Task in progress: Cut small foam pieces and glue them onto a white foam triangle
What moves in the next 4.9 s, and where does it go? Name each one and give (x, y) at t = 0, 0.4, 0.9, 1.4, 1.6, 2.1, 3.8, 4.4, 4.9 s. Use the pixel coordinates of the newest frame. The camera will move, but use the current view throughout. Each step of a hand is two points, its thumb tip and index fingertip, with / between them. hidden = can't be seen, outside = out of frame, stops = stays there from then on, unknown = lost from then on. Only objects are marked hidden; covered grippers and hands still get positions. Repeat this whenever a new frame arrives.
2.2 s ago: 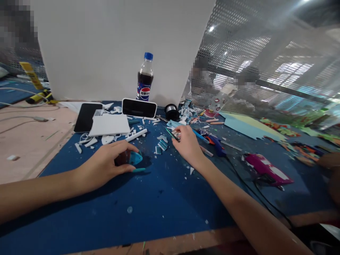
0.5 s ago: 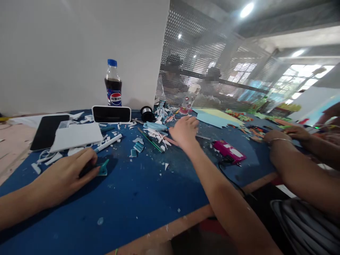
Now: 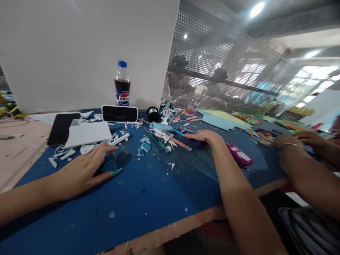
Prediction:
small white foam strip: hidden hidden hidden hidden hidden hidden (140, 113) (126, 105) hidden
left hand: (112, 170)/(117, 152) (115, 170)/(116, 153) (114, 172)/(116, 152) (92, 139)/(90, 137) (99, 142)/(94, 137) (103, 147)/(101, 141) (143, 100)/(141, 99) (130, 100)/(129, 99) (126, 96)/(129, 98)
right hand: (184, 134)/(192, 136) (192, 126)/(195, 133) (186, 128)/(189, 135) unknown

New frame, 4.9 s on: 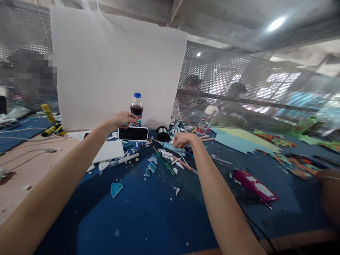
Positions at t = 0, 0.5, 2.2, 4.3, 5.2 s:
light blue scissors: hidden (176, 145) (169, 117) hidden (167, 133)
small white foam strip: hidden hidden hidden (147, 136) (129, 120)
left hand: (138, 121)/(140, 121) (137, 120)/(140, 121) (152, 136)/(156, 132) (148, 131)/(148, 131) (131, 117)/(133, 113)

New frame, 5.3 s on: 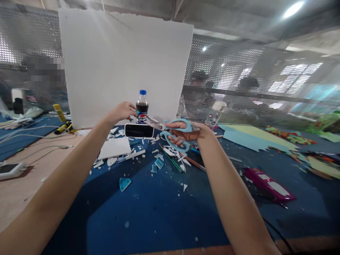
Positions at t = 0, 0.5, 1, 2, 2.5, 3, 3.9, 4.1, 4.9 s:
light blue scissors: (171, 131) (165, 131) (165, 131) (183, 133) (181, 148) (177, 150) (180, 154) stops
left hand: (137, 114)/(138, 111) (137, 117)/(138, 113) (136, 119)/(138, 117) (131, 132)/(139, 129) (134, 131)/(141, 128) (140, 135)/(148, 131) (132, 155)/(132, 154) (130, 153)/(130, 153) (114, 140)/(117, 138)
right hand: (164, 126)/(171, 134) (158, 126)/(164, 133) (158, 126)/(163, 133) (171, 136)/(182, 140) (182, 150)/(186, 156) (171, 149)/(175, 145) (158, 154)/(165, 165) (162, 150)/(169, 161) (158, 147)/(162, 161)

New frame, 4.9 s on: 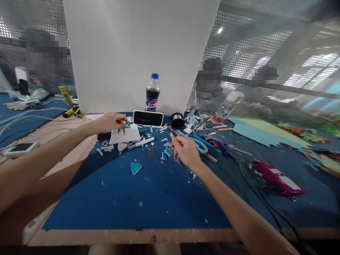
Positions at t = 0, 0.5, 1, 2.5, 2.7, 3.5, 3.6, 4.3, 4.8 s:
foam triangle, white with one blue face: (136, 168) (136, 168) (136, 168) (136, 168) (140, 172) (141, 169) stops
dark blue hot glue gun: (219, 145) (219, 145) (219, 145) (219, 145) (216, 143) (218, 132) (207, 134) (171, 144) (165, 149)
left hand: (124, 126)/(127, 125) (122, 125)/(125, 122) (123, 123)/(125, 119) (143, 177)/(138, 155) (143, 175)/(135, 164) (144, 182)/(139, 167) (146, 180)/(137, 168) (147, 179)/(138, 169) (147, 178)/(138, 169)
right hand: (171, 136)/(174, 150) (182, 134)/(187, 145) (181, 135)/(187, 146) (207, 139)/(229, 140) (205, 138)/(219, 142) (207, 129)/(211, 138) (198, 129)/(202, 137) (176, 143)/(183, 143) (170, 149)/(175, 146)

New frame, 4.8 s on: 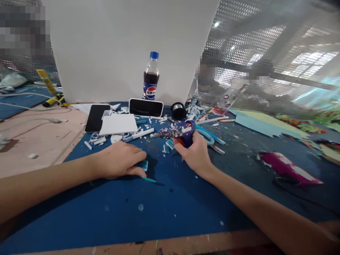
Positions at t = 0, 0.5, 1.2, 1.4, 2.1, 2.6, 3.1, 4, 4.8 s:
foam triangle, white with one blue face: (143, 165) (142, 161) (142, 158) (144, 158) (149, 149) (143, 153) stops
dark blue hot glue gun: (182, 132) (184, 127) (179, 136) (177, 135) (180, 130) (177, 132) (176, 135) stops
left hand: (148, 175)/(136, 165) (149, 174)/(138, 154) (151, 166)/(132, 159) (148, 163)/(136, 156) (144, 150)/(151, 142) (149, 157)/(136, 151) (150, 157)/(132, 151) stops
right hand: (174, 140)/(180, 137) (176, 136)/(183, 138) (177, 144)/(183, 137) (178, 144)/(185, 138) (183, 139)/(190, 140) (181, 141)/(189, 144) (180, 143)/(188, 145) (180, 142)/(180, 139) (181, 142)/(181, 138)

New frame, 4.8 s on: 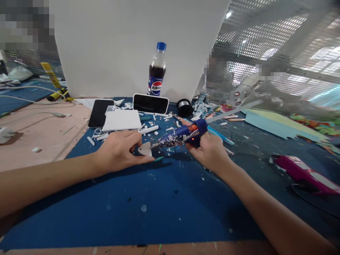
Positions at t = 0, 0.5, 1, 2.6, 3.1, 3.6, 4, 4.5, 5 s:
foam triangle, white with one blue face: (146, 149) (146, 149) (146, 149) (147, 159) stops
dark blue hot glue gun: (186, 133) (186, 133) (187, 133) (233, 132) (234, 133) (234, 133) (234, 133) hidden hidden
left hand: (154, 154)/(135, 149) (152, 154)/(135, 149) (153, 154)/(135, 149) (151, 168)/(140, 157) (152, 168)/(142, 157) (151, 154)/(143, 150) (124, 106)/(119, 96) (123, 113)/(120, 110) (118, 106)/(116, 111)
right hand: (188, 141)/(187, 137) (188, 141)/(187, 136) (190, 141)/(188, 137) (217, 133)/(225, 135) unknown

